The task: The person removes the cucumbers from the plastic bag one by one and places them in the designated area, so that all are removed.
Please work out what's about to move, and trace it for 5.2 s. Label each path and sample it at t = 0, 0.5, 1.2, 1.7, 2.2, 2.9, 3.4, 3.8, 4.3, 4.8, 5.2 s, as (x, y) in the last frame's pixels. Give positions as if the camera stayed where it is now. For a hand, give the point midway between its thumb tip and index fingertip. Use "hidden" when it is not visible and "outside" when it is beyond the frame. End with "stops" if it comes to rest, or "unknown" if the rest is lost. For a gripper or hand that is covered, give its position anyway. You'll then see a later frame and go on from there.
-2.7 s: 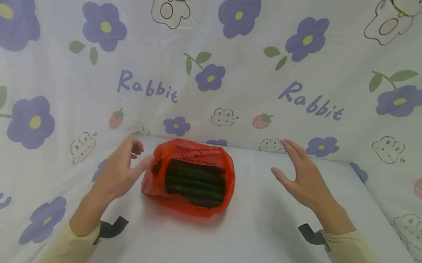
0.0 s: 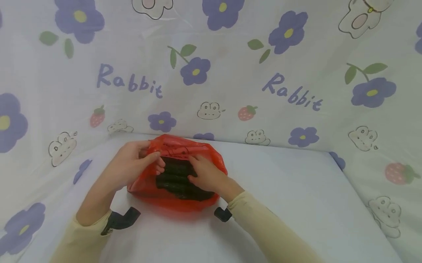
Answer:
curved dark green cucumber: (181, 169) (181, 169) (178, 165) (177, 160) (185, 150) (206, 145) (228, 141) (243, 143) (256, 147) (264, 156) (267, 161)
left hand: (171, 153) (171, 154) (169, 153) (166, 152) (161, 148) stops
right hand: (192, 163) (194, 170) (193, 166) (192, 159) (206, 149) (233, 148) (253, 144) (266, 146) (276, 150) (281, 158) (282, 162)

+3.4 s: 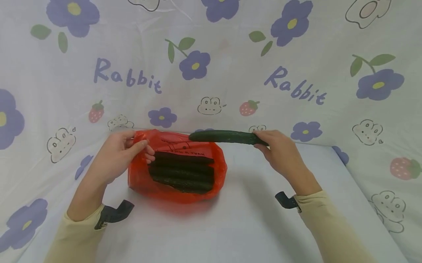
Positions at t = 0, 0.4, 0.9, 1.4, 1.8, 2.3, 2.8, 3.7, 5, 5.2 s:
curved dark green cucumber: (229, 137) (245, 139) (258, 142) (265, 151) (268, 156) (269, 158) (269, 160) (269, 157) (269, 155) (266, 152)
right hand: (254, 140) (267, 141) (278, 145) (282, 153) (284, 157) (285, 160) (283, 163) (281, 162) (282, 159) (280, 153)

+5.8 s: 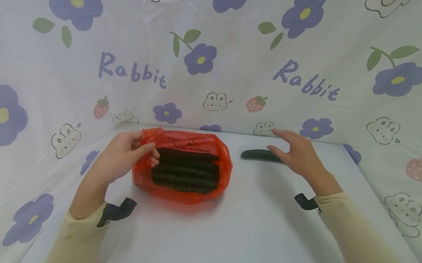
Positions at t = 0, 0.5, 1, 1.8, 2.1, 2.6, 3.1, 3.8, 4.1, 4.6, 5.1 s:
left hand: (166, 146) (166, 148) (166, 149) (168, 149) stops
right hand: (268, 139) (247, 139) (226, 143) (201, 156) (198, 167) (208, 176) (215, 187) (206, 180) (206, 182) (207, 184) (207, 174)

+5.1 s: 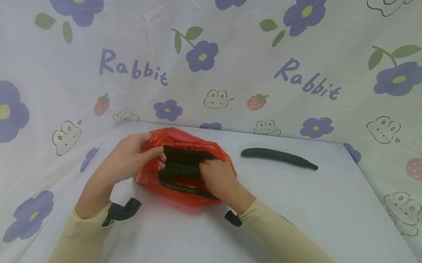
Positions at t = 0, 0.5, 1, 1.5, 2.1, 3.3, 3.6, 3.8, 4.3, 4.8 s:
long straight dark green cucumber: (187, 171) (188, 165) (197, 156) (211, 151) (232, 146) (271, 144) (278, 148) (281, 151) (286, 158) (286, 163)
right hand: (209, 170) (211, 165) (226, 154) (243, 149) (262, 145) (297, 147) (301, 150) (304, 153) (308, 158) (307, 163)

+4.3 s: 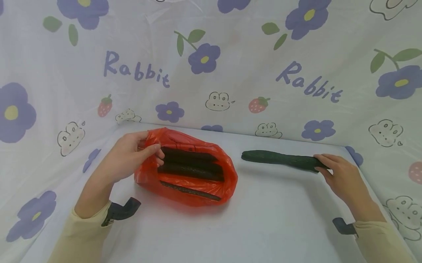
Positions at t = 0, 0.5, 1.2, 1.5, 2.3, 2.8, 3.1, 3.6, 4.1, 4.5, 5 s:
long straight dark green cucumber: (288, 160) (288, 166) (287, 171) stops
right hand: (310, 161) (309, 166) (307, 171) (306, 173) (303, 173) (303, 170) (303, 171) (303, 170) (302, 170) (301, 162) (284, 147)

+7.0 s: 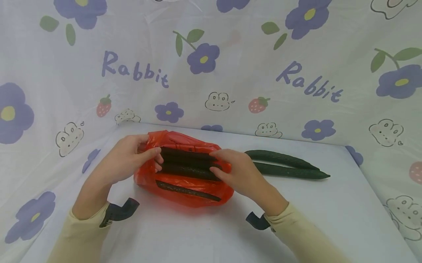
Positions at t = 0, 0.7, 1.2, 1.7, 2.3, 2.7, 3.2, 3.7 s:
bumpy dark green cucumber: (189, 191) (189, 191) (184, 194) (184, 196) (183, 189) (182, 179) (184, 172) (195, 163)
right hand: (214, 160) (200, 179) (201, 192) (202, 196) (202, 187) (204, 178) (211, 170) (226, 163)

